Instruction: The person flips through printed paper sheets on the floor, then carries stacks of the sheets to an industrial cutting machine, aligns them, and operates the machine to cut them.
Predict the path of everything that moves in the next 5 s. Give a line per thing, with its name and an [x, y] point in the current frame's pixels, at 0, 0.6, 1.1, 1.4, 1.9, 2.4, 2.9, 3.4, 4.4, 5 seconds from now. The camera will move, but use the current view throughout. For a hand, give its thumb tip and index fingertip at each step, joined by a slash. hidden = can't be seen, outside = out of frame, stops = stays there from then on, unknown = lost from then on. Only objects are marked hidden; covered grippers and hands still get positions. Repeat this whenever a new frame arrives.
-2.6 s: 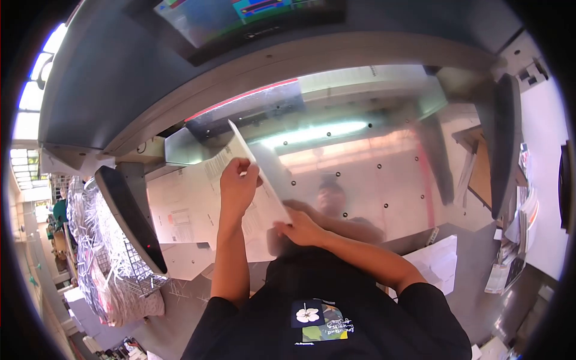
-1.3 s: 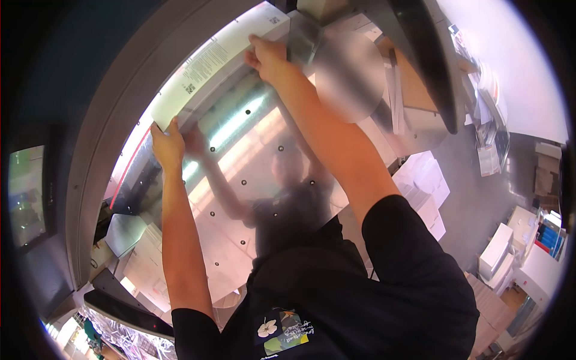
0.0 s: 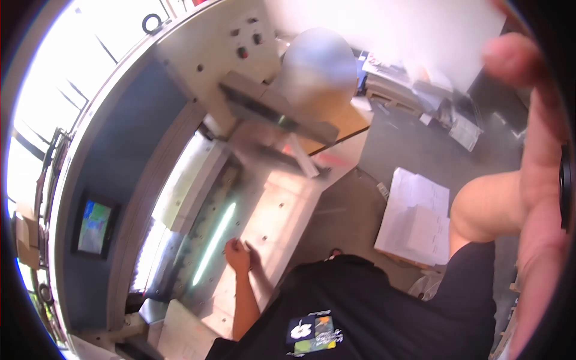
left hand: [238, 241]/[234, 239] [245, 239]/[242, 240] [245, 238]/[242, 240] [247, 236]/[244, 238] [247, 237]/[244, 239] [246, 237]/[243, 240] [246, 236]/[243, 238] [249, 238]/[247, 240] [252, 240]/[250, 241] [340, 186]/[337, 187]
right hand: [422, 150]/[421, 35] [501, 89]/[500, 43] [504, 102]/[505, 57] [518, 120]/[516, 70] [536, 139]/[537, 88] [543, 142]/[542, 91] unknown

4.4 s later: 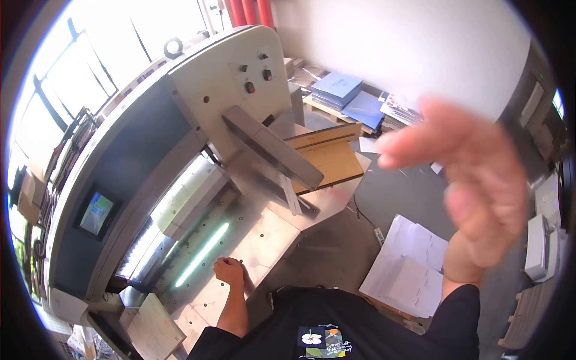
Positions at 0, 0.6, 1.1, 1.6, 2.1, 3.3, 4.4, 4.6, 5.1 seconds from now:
batch of white Weekly planner sheets: [425, 246] [425, 246] [425, 246] [425, 246] [425, 244] [421, 202] [257, 269] [220, 264] [201, 267]
left hand: [228, 260]/[226, 261] [315, 229]/[312, 230] [372, 201]/[370, 200] [364, 250]/[361, 250] [375, 240]/[373, 243] [425, 200]/[418, 206] [204, 299]/[203, 292] [182, 305]/[179, 299] [169, 295]/[169, 290]
right hand: [447, 204]/[418, 102] [360, 273]/[364, 272] [398, 252]/[399, 254] [411, 248]/[416, 250] [409, 250]/[418, 249] [439, 223]/[437, 213] [315, 228]/[308, 218] [269, 217]/[264, 207] [222, 235]/[220, 227]

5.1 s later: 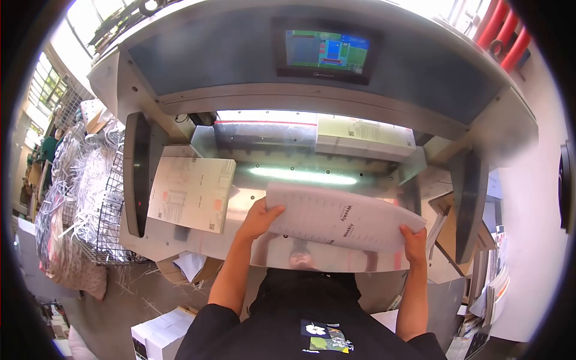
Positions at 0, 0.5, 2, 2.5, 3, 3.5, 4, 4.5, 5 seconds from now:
batch of white Weekly planner sheets: [342, 219] [341, 207] [333, 202] [342, 209] [296, 194] [321, 148] [356, 164] [355, 170] [345, 198]
left hand: [284, 209]/[285, 201] [281, 204]/[285, 196] [265, 193]/[262, 187] [262, 185]/[256, 177] [266, 190]/[262, 182] [261, 157]/[264, 141] [316, 159]/[314, 146] [314, 163]/[314, 153] [301, 209]/[302, 213]
right hand: [402, 227]/[404, 216] [399, 217]/[403, 204] [386, 221]/[386, 217] [406, 223]/[405, 212] [337, 205]/[338, 204] [371, 177]/[368, 171] [377, 195]/[378, 186] [373, 199]/[375, 191] [381, 194]/[383, 188]

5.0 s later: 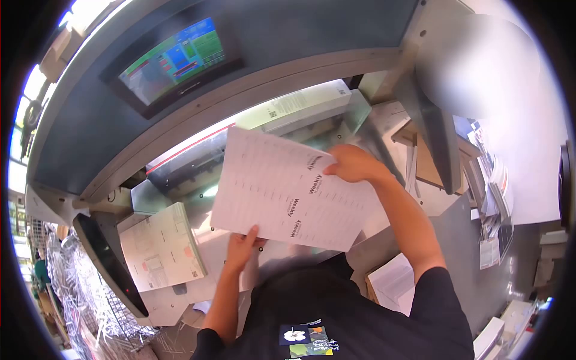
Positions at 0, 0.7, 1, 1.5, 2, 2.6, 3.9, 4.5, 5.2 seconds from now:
batch of white Weekly planner sheets: [292, 191] [292, 140] [297, 134] [296, 110] [285, 103] [289, 105] stops
batch of printed sheets with QR codes: [159, 248] [159, 248] [159, 248] [159, 248] [159, 248] [159, 248] [159, 248] [211, 244] [249, 167]
left hand: [255, 225]/[260, 225] [282, 179]/[286, 176] [283, 168]/[286, 164] [278, 124]/[282, 124] [273, 110]/[286, 121] [241, 115]/[238, 120] [174, 236]/[176, 242] [206, 199]/[209, 209] [210, 206]/[211, 212]
right hand: [328, 170]/[328, 162] [294, 144]/[299, 131] [323, 156]/[319, 166] [312, 113]/[305, 117] [298, 95]/[296, 99] [306, 92]/[307, 94] [267, 180]/[268, 176] [251, 245]/[248, 242] [279, 194]/[277, 198]

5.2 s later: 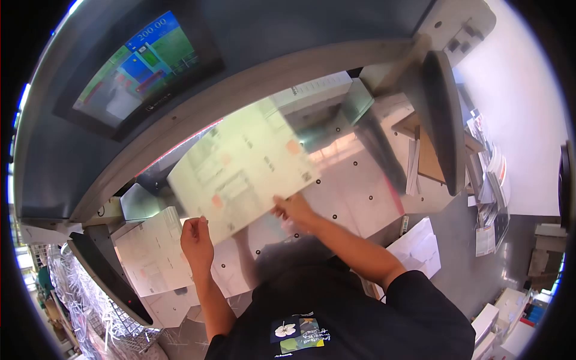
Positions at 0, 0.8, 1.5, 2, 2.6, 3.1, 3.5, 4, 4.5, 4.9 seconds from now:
batch of printed sheets with QR codes: [241, 167] [283, 96] [287, 94] [295, 91] stops
left hand: [202, 218]/[204, 223] [246, 123]/[219, 119] [247, 121]/[225, 114] [394, 305]/[395, 307] [452, 319]/[453, 332] [446, 300]/[450, 327] [439, 290]/[435, 327] [416, 325]/[412, 343] [423, 292]/[434, 289] [456, 282]/[460, 282]
right hand: [275, 198]/[273, 200] [315, 92]/[313, 90] [380, 167]/[376, 167] [401, 266]/[399, 267] [407, 266]/[407, 265] [396, 274]/[399, 272] [390, 283]/[392, 282] [388, 277]/[391, 275] [388, 280]/[391, 279] [387, 284]/[390, 283]

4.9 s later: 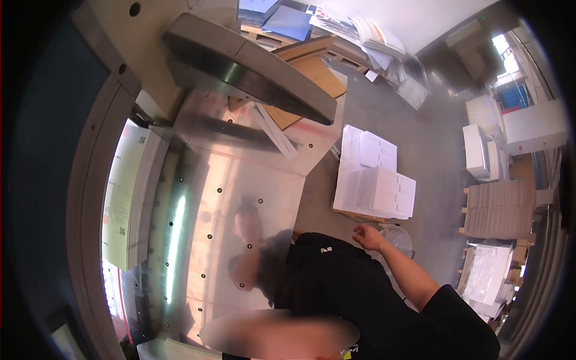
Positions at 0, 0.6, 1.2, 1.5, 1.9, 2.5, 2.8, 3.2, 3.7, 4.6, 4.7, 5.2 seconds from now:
left hand: outside outside outside outside outside outside [245, 255]/[254, 253] [244, 227]/[250, 223] [256, 223]/[264, 218] outside outside outside

